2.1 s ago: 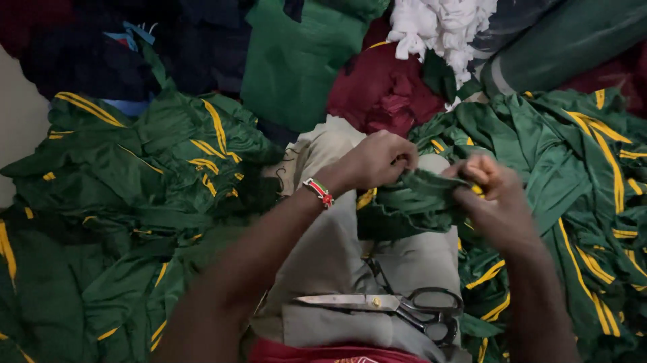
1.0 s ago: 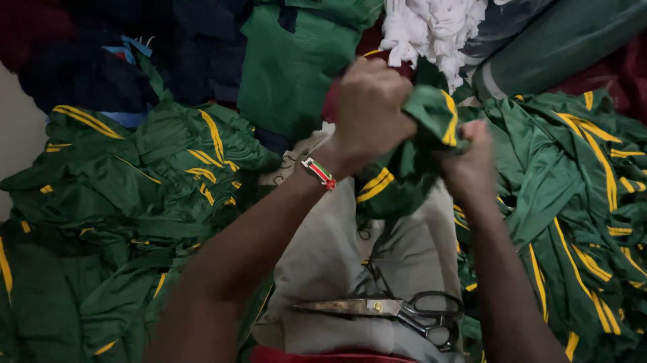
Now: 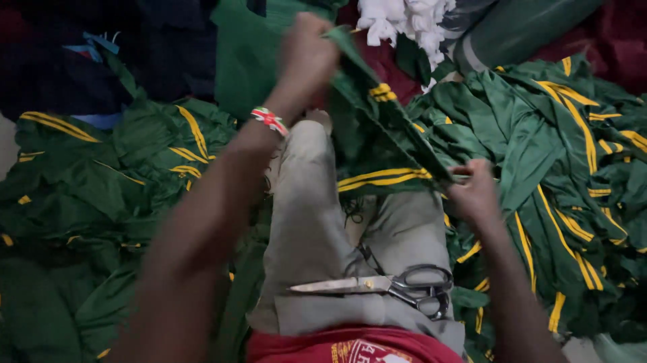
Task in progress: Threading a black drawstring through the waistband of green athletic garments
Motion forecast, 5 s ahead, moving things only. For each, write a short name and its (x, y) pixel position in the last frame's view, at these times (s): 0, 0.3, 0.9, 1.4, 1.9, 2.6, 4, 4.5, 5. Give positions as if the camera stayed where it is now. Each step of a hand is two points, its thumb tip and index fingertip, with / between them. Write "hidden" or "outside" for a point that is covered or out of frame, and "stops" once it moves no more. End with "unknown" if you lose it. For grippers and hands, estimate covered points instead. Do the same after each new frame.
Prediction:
green shorts with yellow stripes: (379, 141) (398, 175) (458, 191) (430, 200) (398, 203) (398, 203) (417, 153) (233, 152) outside
black-handled scissors: (374, 284) (374, 284) (374, 284) (375, 290) (408, 278) (354, 224) (380, 277) stops
thin white threading needle: hidden hidden hidden hidden hidden (379, 221) hidden (390, 186) (370, 184)
black drawstring cord: hidden hidden hidden (421, 162) (347, 187) (327, 189) hidden hidden hidden
left hand: (329, 45)/(334, 57) (262, 85)/(270, 86) (421, 134)/(430, 145) (413, 169)/(408, 152) (334, 197)/(330, 204) (319, 210)/(323, 216) (420, 92)/(428, 79) unknown
right hand: (438, 180)/(463, 172) (513, 228)/(534, 217) (601, 192)/(590, 196) (435, 313)/(426, 293) (442, 333)/(454, 290) (361, 265)/(380, 243) (368, 196)/(384, 204) (368, 195)/(378, 204) (351, 196)/(359, 206)

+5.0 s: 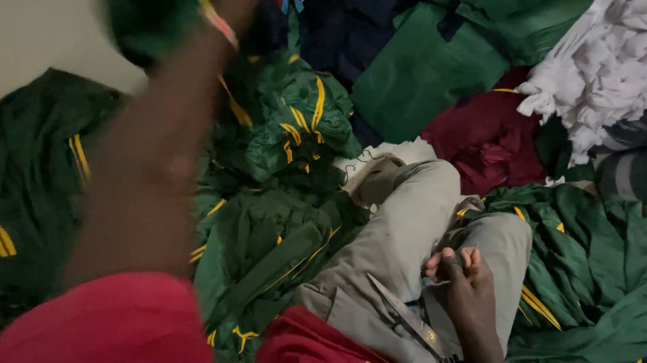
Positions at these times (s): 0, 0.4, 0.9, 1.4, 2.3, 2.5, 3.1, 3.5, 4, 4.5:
green shorts with yellow stripes: (182, 40) (250, 109) (192, 74) (135, 39) (285, 99) stops
thin white threading needle: (475, 250) (466, 249) (469, 248) (456, 238) (503, 234) (538, 244) (506, 250) (509, 232) (515, 226) (531, 212)
black drawstring cord: hidden hidden hidden hidden (458, 247) (480, 247) (485, 252) (472, 251) (483, 243) (491, 236)
left hand: outside (335, 110)/(321, 111) unknown
right hand: (447, 248)/(451, 262) (440, 248)/(446, 263) (444, 249)/(451, 265) (432, 241)/(445, 258) (482, 226)/(488, 236) (516, 231)/(518, 243) (505, 230)/(503, 227) (505, 226)/(493, 229) (526, 212)/(510, 220) (559, 208)/(536, 190)

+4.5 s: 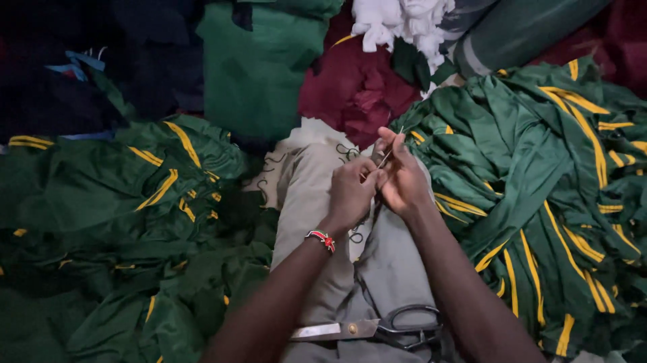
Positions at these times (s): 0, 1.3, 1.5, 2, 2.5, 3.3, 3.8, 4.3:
thin white threading needle: (389, 151) (364, 148) (360, 145) (363, 149) (365, 152) stops
black drawstring cord: (372, 192) (356, 201) (355, 202) (351, 203) stops
left hand: (380, 171)/(376, 174) (358, 151)/(360, 142) (359, 150)/(356, 143) (364, 148)/(362, 141) (364, 152)/(361, 145) (367, 155)/(365, 148) (368, 154)/(365, 145) (367, 155)/(361, 138)
right hand: (404, 137)/(382, 131) (371, 148)/(372, 149) (361, 151)/(364, 145) (370, 144)/(370, 140) (368, 150)/(367, 148) (366, 151)/(369, 142) (373, 150)/(373, 150) (372, 150)/(368, 151)

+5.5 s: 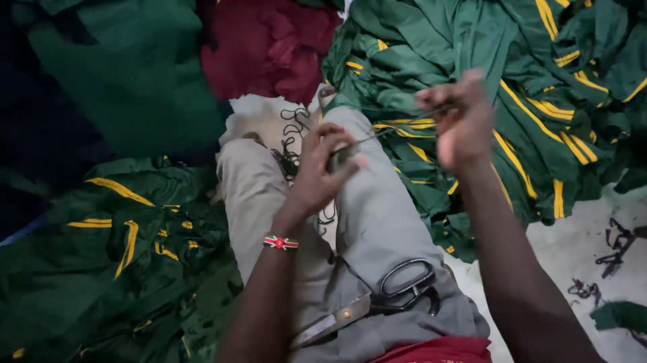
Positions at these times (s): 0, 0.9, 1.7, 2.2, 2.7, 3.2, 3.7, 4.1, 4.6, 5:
green shorts with yellow stripes: hidden (364, 107) (364, 63) (150, 66) (269, 125) (297, 187) (312, 217) (240, 192) (325, 209) (284, 223)
thin white threading needle: hidden hidden outside outside (242, 43) (280, 64) (333, 49) (327, 71) (321, 94) (316, 111)
black drawstring cord: (379, 133) (356, 163) (347, 157) (224, 345) (282, 260) hidden hidden hidden hidden hidden
left hand: (361, 163)/(353, 143) (338, 140)/(332, 166) (328, 143)/(313, 171) (234, 87)/(263, 71) (224, 68)/(221, 74) (276, 161)/(264, 127) (254, 203)/(255, 203) (194, 170)/(171, 155) (318, 251)/(250, 189) (189, 198)/(189, 170)
right hand: (471, 76)/(454, 101) (362, 139)/(378, 132) outside (76, 166)/(127, 80) (306, 146)/(308, 95) (297, 137)/(323, 122) (330, 113)/(372, 113) (330, 118)/(339, 137) (319, 159)/(327, 141) (325, 173)/(359, 159)

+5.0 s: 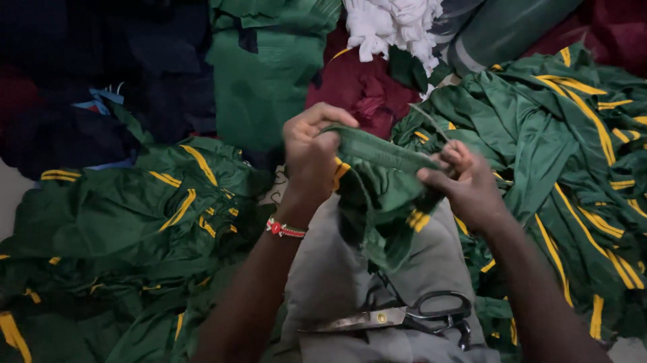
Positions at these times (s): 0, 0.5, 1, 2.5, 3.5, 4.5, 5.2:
green shorts with yellow stripes: (384, 192) (392, 232) (385, 225) (388, 225) (400, 203) (403, 204) (397, 206)
thin white threading needle: (433, 126) (446, 111) (438, 177) hidden hidden hidden hidden
left hand: (340, 145)/(354, 124) (418, 206)/(430, 163) (397, 194)/(420, 167) (387, 195)/(389, 170) (378, 183)/(395, 173) (414, 170)/(413, 187) (376, 185)/(389, 172)
right hand: (420, 172)/(451, 170) (424, 140)/(445, 151) (458, 166)/(486, 198) (390, 185)/(392, 174) (442, 172)/(449, 180) (426, 177)/(425, 159) (432, 163)/(426, 165)

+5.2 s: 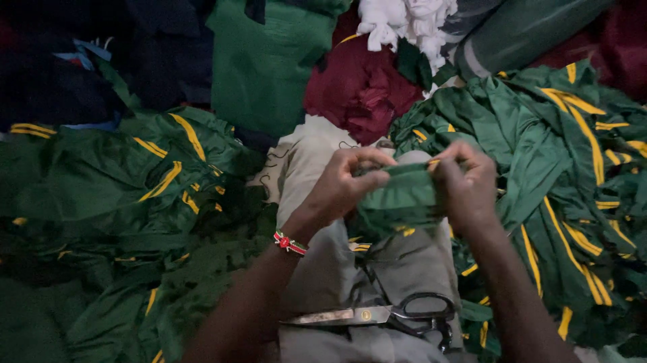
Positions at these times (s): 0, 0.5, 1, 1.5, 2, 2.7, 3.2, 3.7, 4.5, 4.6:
green shorts with yellow stripes: (399, 200) (389, 207) (390, 216) (393, 199) (399, 195) (402, 196) (399, 192) (398, 193) (397, 194) (393, 196)
left hand: (382, 176)/(397, 164) (365, 187)/(395, 163) (404, 182)/(399, 171) (379, 166)/(376, 186) (393, 168)/(389, 168) (390, 176)/(395, 173) (395, 178)/(391, 173) (390, 172)/(386, 177) (394, 171)/(398, 166) (401, 169)/(399, 171)
right hand: (440, 159)/(434, 161) (393, 171)/(409, 162) (399, 172)/(414, 176) (459, 172)/(454, 172) (435, 140)/(449, 162) (438, 152)/(449, 163) (412, 165)/(421, 159) (416, 164)/(415, 171) (427, 153)/(436, 160) (416, 152)/(419, 160)

